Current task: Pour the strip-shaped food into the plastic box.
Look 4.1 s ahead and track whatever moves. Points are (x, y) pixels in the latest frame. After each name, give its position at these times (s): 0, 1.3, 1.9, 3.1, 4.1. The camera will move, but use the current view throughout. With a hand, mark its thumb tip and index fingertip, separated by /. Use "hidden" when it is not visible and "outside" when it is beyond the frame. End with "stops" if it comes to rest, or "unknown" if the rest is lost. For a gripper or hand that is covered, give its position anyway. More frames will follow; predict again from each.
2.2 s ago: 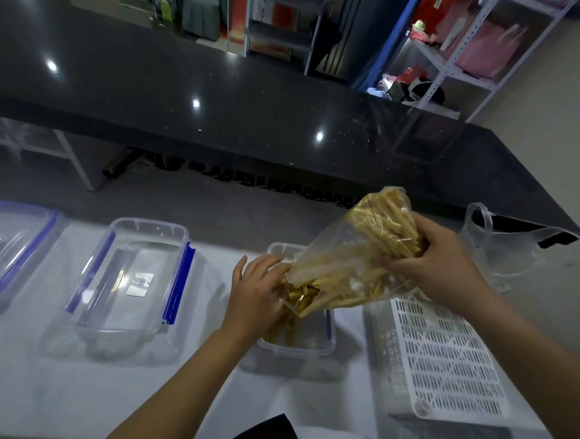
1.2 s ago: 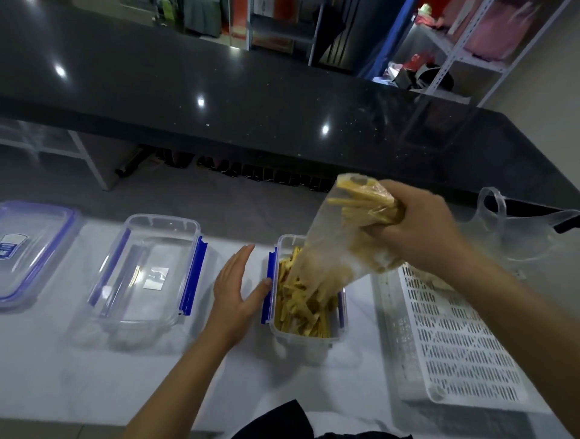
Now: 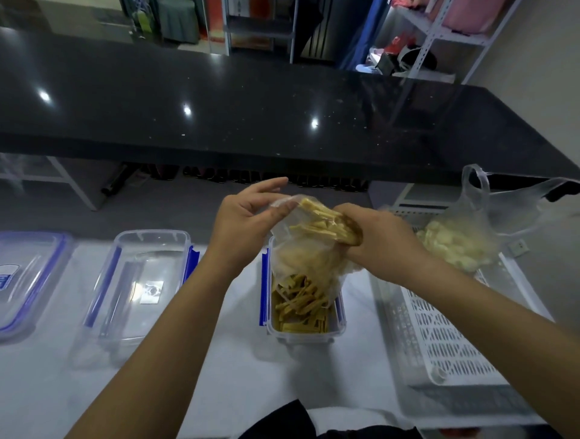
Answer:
clear plastic bag for food strips: (311, 244) (318, 239) (317, 235) (336, 180) (340, 193)
yellow food strips: (306, 281) (307, 292) stops
left hand: (294, 200)/(299, 194) (272, 185)/(278, 177) (289, 244)/(291, 230) (303, 194)/(313, 189) (309, 200)/(316, 199)
right hand: (335, 246)/(327, 220) (394, 214)/(385, 211) (357, 261)/(355, 252) (378, 209)/(368, 208) (390, 215)/(381, 214)

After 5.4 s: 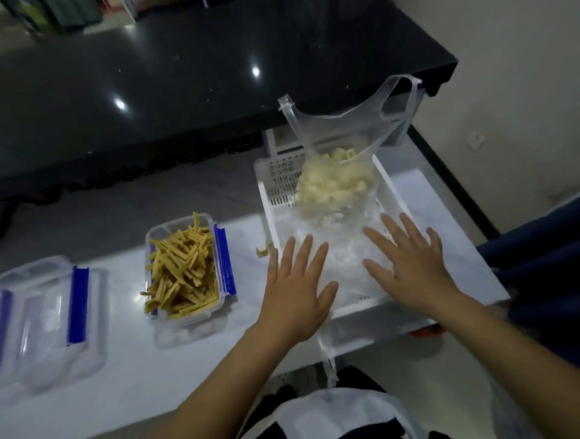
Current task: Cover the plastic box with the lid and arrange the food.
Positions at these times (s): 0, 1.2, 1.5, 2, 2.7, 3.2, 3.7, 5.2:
clear lid with blue rim: outside outside outside outside outside outside outside (178, 297)
left hand: (334, 277)/(323, 238) outside outside outside outside outside outside (143, 281)/(143, 259)
right hand: (365, 255)/(367, 225) outside/(84, 418) outside outside outside outside outside (132, 337)/(189, 274)

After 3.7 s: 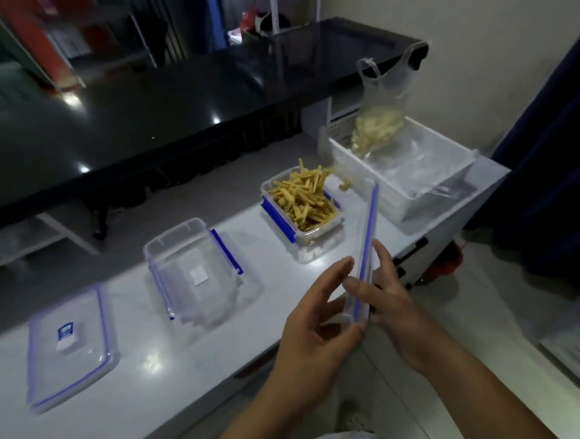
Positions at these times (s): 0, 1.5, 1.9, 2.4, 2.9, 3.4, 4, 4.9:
clear lid with blue rim: (364, 253) (314, 208) (303, 192) (340, 198) (324, 196) (344, 197) (317, 190) (367, 196)
left hand: (363, 314)/(346, 258) (280, 211)/(270, 200) (280, 209)/(276, 207) (290, 225)/(281, 215) (291, 225)/(279, 218) (290, 205)/(265, 198) (289, 213)/(269, 196) (309, 193)/(301, 174)
right hand: (341, 288)/(363, 235) (301, 236)/(321, 190) (288, 213)/(308, 175) (330, 229)/(339, 189) (312, 218)/(323, 184) (333, 225)/(344, 186) (307, 211)/(318, 179) (351, 219)/(370, 190)

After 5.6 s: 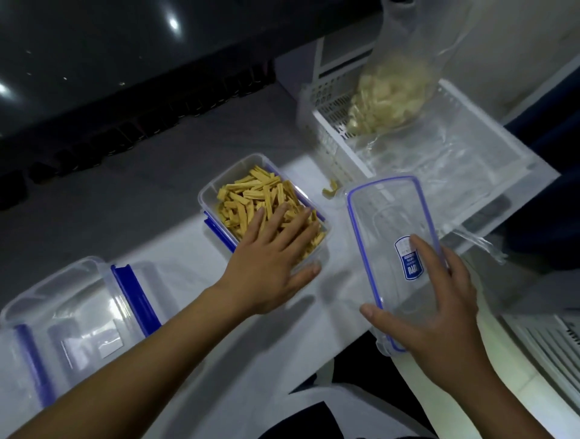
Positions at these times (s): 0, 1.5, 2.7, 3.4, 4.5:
yellow food strips: (265, 208) (262, 225) stops
clear plastic box with blue clips: (263, 213) (263, 213) (260, 225) (254, 229) (260, 240)
clear lid with blue rim: (401, 259) (373, 242) (293, 238) (283, 236) (300, 208)
left hand: (318, 264)/(316, 220) (217, 233)/(196, 214) (250, 263)/(222, 242) (248, 265)/(219, 243) (226, 228)/(194, 200)
right hand: (369, 316)/(405, 238) (360, 318)/(363, 218) (275, 290)/(291, 212) (265, 285)/(286, 211) (272, 256)/(308, 184)

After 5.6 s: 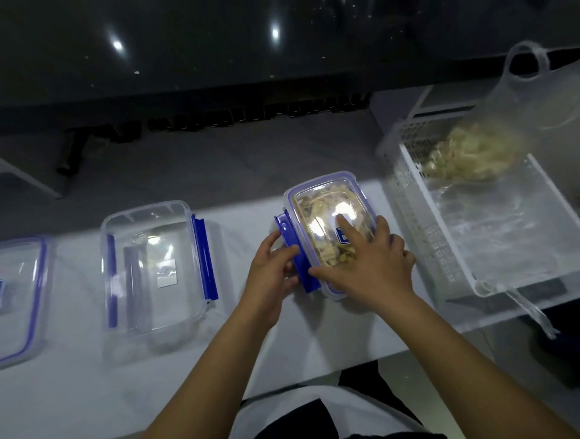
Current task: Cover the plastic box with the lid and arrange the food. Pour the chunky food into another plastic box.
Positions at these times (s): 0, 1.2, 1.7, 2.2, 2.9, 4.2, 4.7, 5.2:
yellow food strips: (329, 231) (344, 244) (337, 246) (332, 250) (333, 245) stops
clear plastic box with blue clips: (328, 237) (332, 251) stops
clear lid with blue rim: (337, 233) (329, 248) (329, 247) (331, 246) (332, 239) stops
clear handled bag of pale food chunks: (478, 147) (478, 147) (478, 147) (478, 147) (478, 147) (510, 138) (548, 115) (432, 219)
left hand: (297, 246)/(286, 230) (300, 254)/(281, 223) (299, 255)/(278, 224) (313, 276)/(287, 243) (357, 210)/(349, 157) outside outside outside
right hand: (310, 266)/(342, 214) (356, 255)/(356, 237) (356, 249)/(356, 229) (366, 264)/(371, 239) (478, 210)/(494, 169) outside outside (548, 210)/(455, 212)

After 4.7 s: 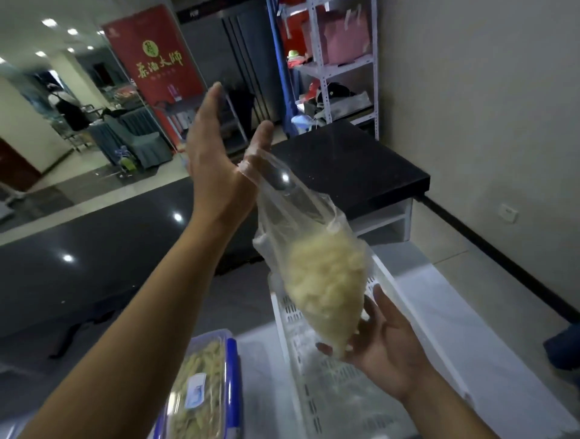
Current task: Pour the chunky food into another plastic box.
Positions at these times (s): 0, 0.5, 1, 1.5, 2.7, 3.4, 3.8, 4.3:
clear handled bag of pale food chunks: (322, 272) (222, 392) outside (132, 390) (148, 385) (112, 400) (103, 399) (33, 411)
left hand: (268, 128)/(218, 93) (58, 293)/outside outside outside (29, 419)/(32, 393) (18, 432)/(31, 404) (25, 438)/(35, 406) outside/(1, 418)
right hand: (360, 289)/(332, 286) (219, 396)/(212, 388) outside outside/(58, 385) (66, 404)/(67, 372) outside outside outside

